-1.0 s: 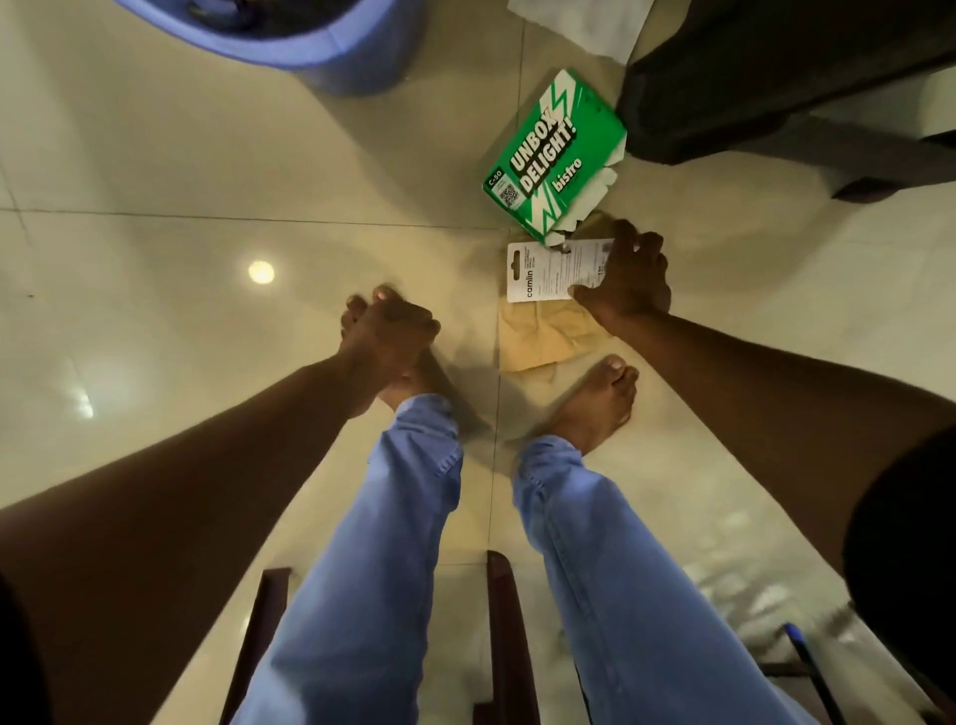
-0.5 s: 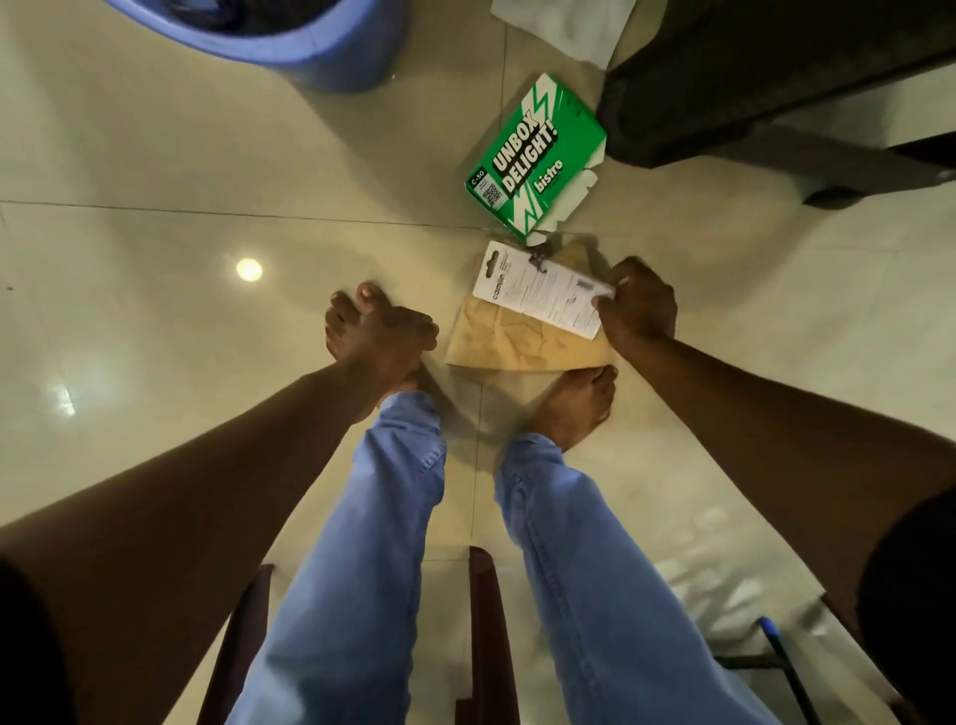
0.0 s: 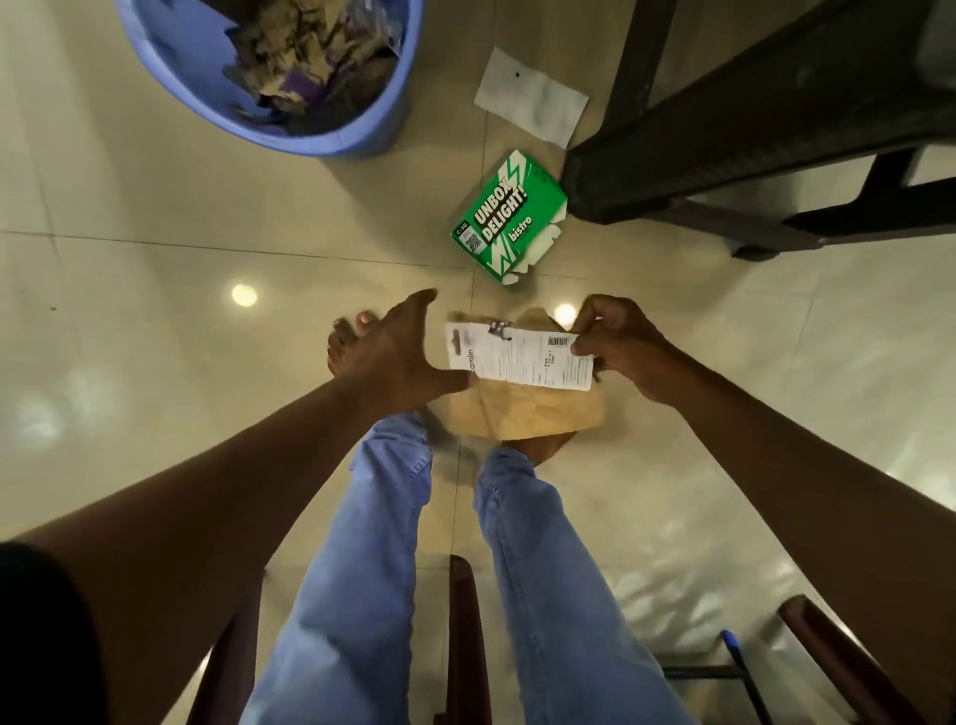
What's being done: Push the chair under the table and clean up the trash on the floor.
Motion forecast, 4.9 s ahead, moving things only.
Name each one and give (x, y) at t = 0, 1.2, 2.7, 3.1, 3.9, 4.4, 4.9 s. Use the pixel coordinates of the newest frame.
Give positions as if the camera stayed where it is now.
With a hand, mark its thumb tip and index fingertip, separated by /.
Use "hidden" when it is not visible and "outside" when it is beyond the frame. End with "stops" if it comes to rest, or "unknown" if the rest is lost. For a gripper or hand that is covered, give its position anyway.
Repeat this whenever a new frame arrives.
brown paper bag with white packaging card: (524, 377) (360, 316) (423, 290) (409, 290) (420, 295) (435, 220) (294, 238)
green bistro cardboard box: (511, 217) (508, 214) (378, 292) (366, 292) (379, 305) (308, 245) (234, 125)
white paper napkin: (530, 97) (530, 97) (530, 97) (524, 112) (402, 203) (298, 228) (232, 162)
left hand: (480, 383)/(433, 295) (336, 313)/(342, 304) (376, 277)/(362, 271) (365, 277)/(352, 272) (382, 288)/(376, 290) (281, 203)/(322, 217) (158, 97)/(112, 112)
right hand: (576, 350)/(583, 343) (489, 195)/(534, 211) (495, 172)/(514, 136) (541, 172)/(547, 150) (418, 266)/(443, 261) (253, 226)/(299, 170) (240, 161)/(309, 73)

